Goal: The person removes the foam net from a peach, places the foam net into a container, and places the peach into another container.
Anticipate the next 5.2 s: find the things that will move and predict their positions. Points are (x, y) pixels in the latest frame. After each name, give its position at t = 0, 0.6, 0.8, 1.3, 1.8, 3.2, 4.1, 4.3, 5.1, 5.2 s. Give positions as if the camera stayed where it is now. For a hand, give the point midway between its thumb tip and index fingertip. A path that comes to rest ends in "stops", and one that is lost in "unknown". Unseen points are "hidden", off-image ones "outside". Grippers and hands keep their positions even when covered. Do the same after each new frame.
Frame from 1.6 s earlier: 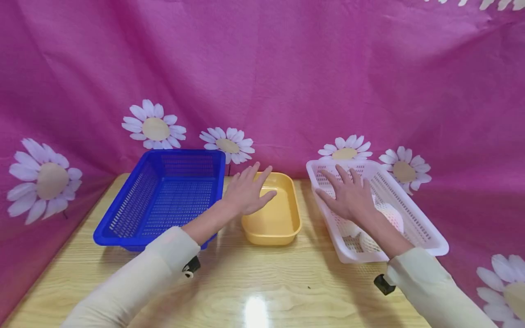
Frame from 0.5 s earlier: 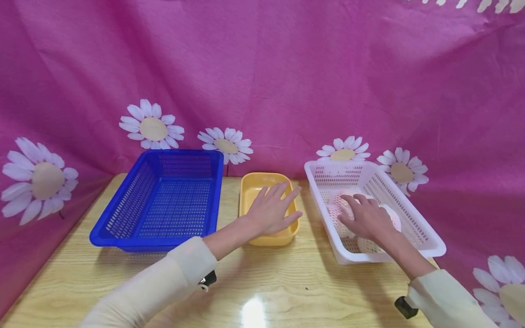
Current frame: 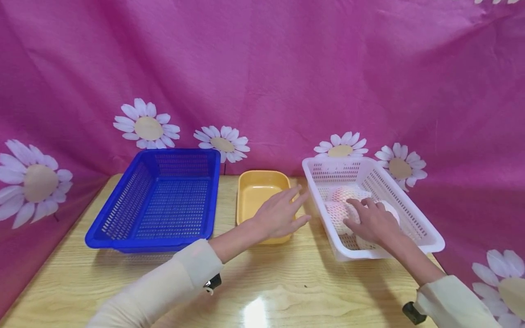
pale yellow peach: (366, 241) (366, 241) (366, 241) (366, 241) (366, 241) (366, 236) (368, 234) (369, 233) (373, 231) (374, 230)
white foam net: (365, 241) (365, 241) (365, 241) (365, 241) (365, 241) (364, 235) (366, 234) (367, 233) (372, 230) (373, 230)
left hand: (311, 202) (321, 213) (326, 217) (336, 226) (344, 231) (345, 236) stops
right hand: (345, 208) (355, 215) (357, 219) (359, 225) (364, 231) (362, 236) (362, 233) (363, 233) (367, 229) (368, 228)

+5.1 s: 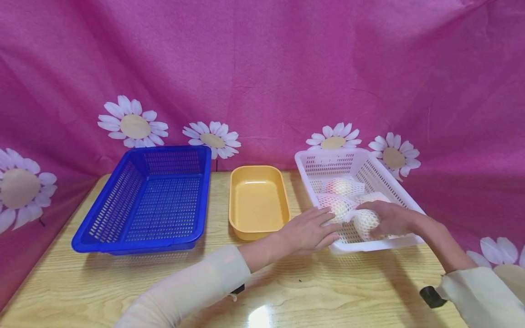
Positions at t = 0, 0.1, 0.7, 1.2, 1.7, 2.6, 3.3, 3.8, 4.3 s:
pale yellow peach: (367, 223) (368, 223) (372, 220) (375, 215) (372, 206) (355, 197) (325, 193) (305, 198) (291, 207)
white foam net: (365, 223) (366, 223) (370, 220) (373, 215) (369, 206) (353, 197) (323, 193) (303, 198) (289, 207)
right hand: (361, 221) (362, 221) (365, 217) (367, 212) (365, 203) (350, 195) (320, 189) (301, 197) (287, 204)

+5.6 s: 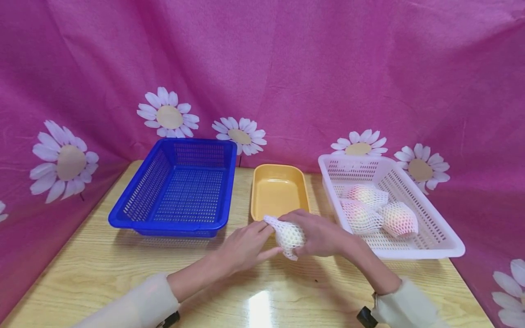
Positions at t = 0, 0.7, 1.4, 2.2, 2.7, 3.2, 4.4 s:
pale yellow peach: (290, 237) (287, 247) (284, 255) stops
white foam net: (289, 237) (285, 246) (283, 254) stops
left hand: (282, 237) (278, 247) (276, 255) (273, 254) (270, 250) (263, 249) (240, 248)
right hand: (288, 234) (284, 242) (282, 250) (281, 248) (284, 249) (293, 247) (314, 252)

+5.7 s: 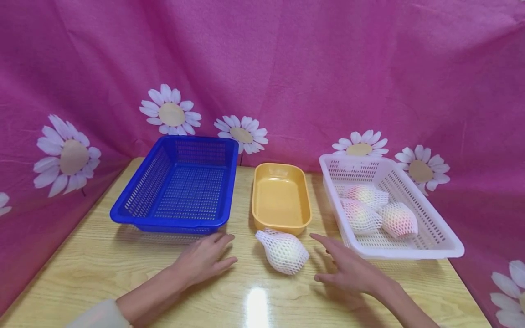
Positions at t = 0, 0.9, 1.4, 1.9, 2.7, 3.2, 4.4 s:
pale yellow peach: (287, 253) (287, 253) (281, 253) (284, 248) (293, 222) (296, 213) (290, 212)
white foam net: (285, 252) (285, 252) (279, 251) (282, 247) (290, 220) (292, 211) (290, 212)
left hand: (239, 244) (260, 240) (262, 239) (267, 231) (270, 212) (268, 201) (281, 211)
right hand: (312, 250) (290, 245) (279, 248) (284, 243) (293, 218) (297, 210) (291, 209)

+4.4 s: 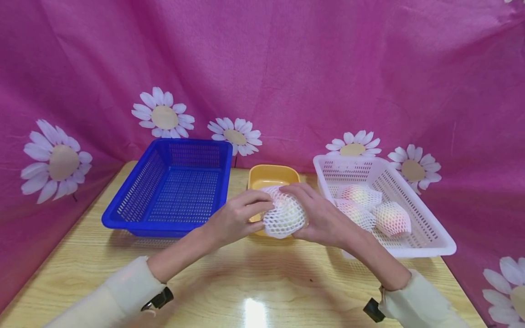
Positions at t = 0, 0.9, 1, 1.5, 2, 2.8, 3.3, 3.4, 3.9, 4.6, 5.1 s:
pale yellow peach: (284, 213) (275, 211) (274, 211) (270, 208) (262, 200) (243, 191) (237, 187) (236, 187) (229, 185) (218, 185) (212, 184)
white foam net: (284, 213) (280, 212) (279, 212) (276, 209) (273, 201) (272, 189) (272, 196) (272, 198) (270, 207) (267, 212) (264, 213)
left hand: (275, 213) (280, 211) (278, 211) (270, 207) (266, 201) (250, 194) (244, 190) (243, 189) (235, 187) (226, 187) (221, 186)
right hand: (286, 210) (281, 206) (279, 205) (278, 203) (288, 194) (286, 185) (287, 193) (287, 194) (283, 202) (278, 208) (272, 208)

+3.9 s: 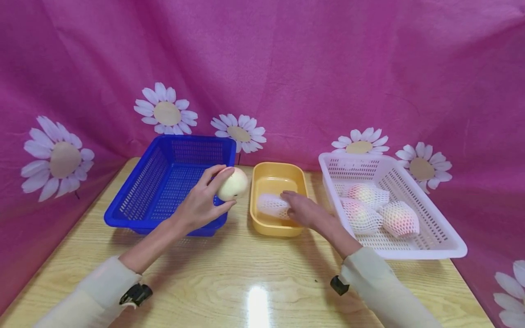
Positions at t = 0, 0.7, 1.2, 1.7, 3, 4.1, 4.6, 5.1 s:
pale yellow peach: (232, 184) (222, 183) (215, 182) (211, 181) (202, 183) (197, 189) (196, 192) (195, 196)
white foam net: (274, 206) (270, 211) (268, 212) (269, 214) hidden (284, 214) stops
left hand: (239, 186) (230, 186) (224, 185) (220, 183) (211, 183) (206, 186) (205, 190) (204, 194)
right hand: (288, 201) (282, 207) (276, 206) (279, 215) (241, 197) (218, 207) stops

